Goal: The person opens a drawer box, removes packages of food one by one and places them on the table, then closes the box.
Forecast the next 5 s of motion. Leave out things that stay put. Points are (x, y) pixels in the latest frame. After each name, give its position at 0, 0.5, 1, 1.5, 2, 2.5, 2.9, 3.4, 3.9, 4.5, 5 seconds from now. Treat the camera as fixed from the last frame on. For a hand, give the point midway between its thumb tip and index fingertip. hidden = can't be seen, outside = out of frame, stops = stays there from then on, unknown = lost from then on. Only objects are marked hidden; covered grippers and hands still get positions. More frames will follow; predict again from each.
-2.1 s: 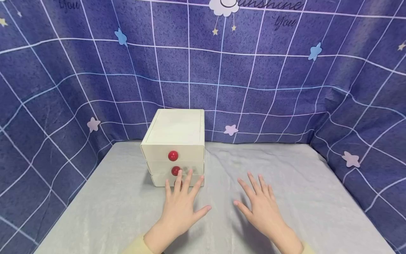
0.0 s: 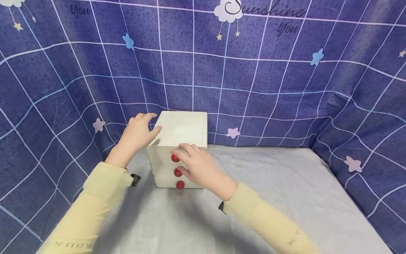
white drawer with red knob: (175, 153) (175, 153) (176, 154) (176, 153) (176, 153) (176, 153) (176, 153) (176, 154) (174, 156) (172, 161) (171, 167)
right hand: (172, 159) (166, 158) (167, 157) (167, 158) (168, 158) (169, 158) (169, 157) (168, 158) (166, 163) (165, 172) (162, 179)

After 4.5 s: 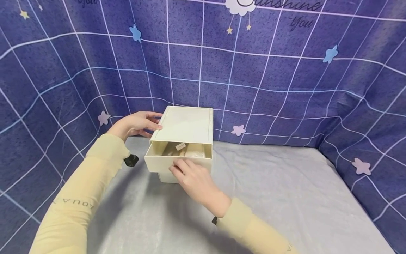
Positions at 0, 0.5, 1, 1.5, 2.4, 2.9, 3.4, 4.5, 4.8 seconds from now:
white drawer with red knob: (178, 157) (177, 164) (177, 168) (176, 172) stops
right hand: (170, 168) (167, 176) (167, 180) (167, 184) (168, 193) (175, 186) (179, 168) (181, 169) (179, 172)

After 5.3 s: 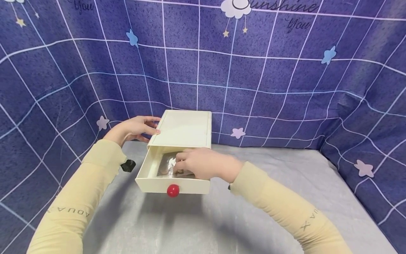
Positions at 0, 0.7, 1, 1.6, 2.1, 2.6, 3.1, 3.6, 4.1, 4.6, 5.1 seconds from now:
clear plastic food packet: (173, 165) (170, 164) (169, 163) (166, 162) (168, 165) (171, 166) (171, 165) (173, 155) (182, 143) (201, 131) (223, 123)
right hand: (175, 173) (168, 172) (169, 169) (171, 161) (172, 157) (175, 160) (174, 155) (175, 143) (186, 133) (201, 125) (225, 116)

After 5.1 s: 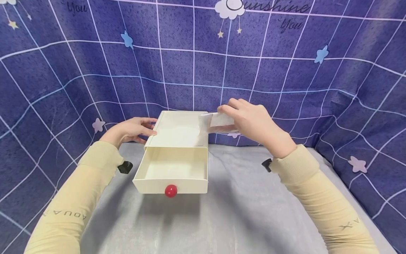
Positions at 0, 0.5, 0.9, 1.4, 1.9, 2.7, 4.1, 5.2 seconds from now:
clear plastic food packet: (219, 122) (230, 123) (230, 126) (227, 129) (227, 136) (225, 140) (224, 146) (226, 152)
right hand: (221, 116) (235, 117) (233, 124) (233, 129) (233, 136) (230, 141) (225, 149) (227, 160)

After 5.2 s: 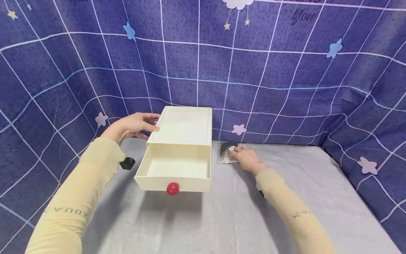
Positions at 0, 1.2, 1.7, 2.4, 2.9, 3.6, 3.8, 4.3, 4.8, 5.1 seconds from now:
right hand: (231, 157) (231, 154) (227, 153) (220, 155) (214, 158) (201, 165) (196, 170) (181, 184) (174, 188) (167, 191)

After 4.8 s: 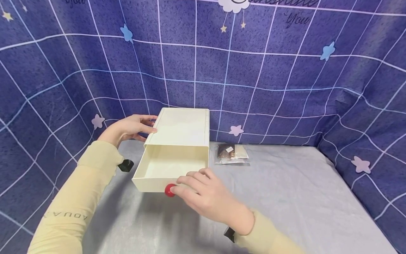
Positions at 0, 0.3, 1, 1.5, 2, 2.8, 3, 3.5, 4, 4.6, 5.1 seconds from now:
white drawer with red knob: (172, 174) (172, 174) (172, 174) (172, 173) (172, 171) (174, 163) (174, 161) (175, 156) (176, 155) stops
right hand: (172, 189) (165, 191) (161, 192) (162, 190) (163, 188) (165, 178) (166, 175) (168, 167) (169, 162) (170, 159) (170, 158)

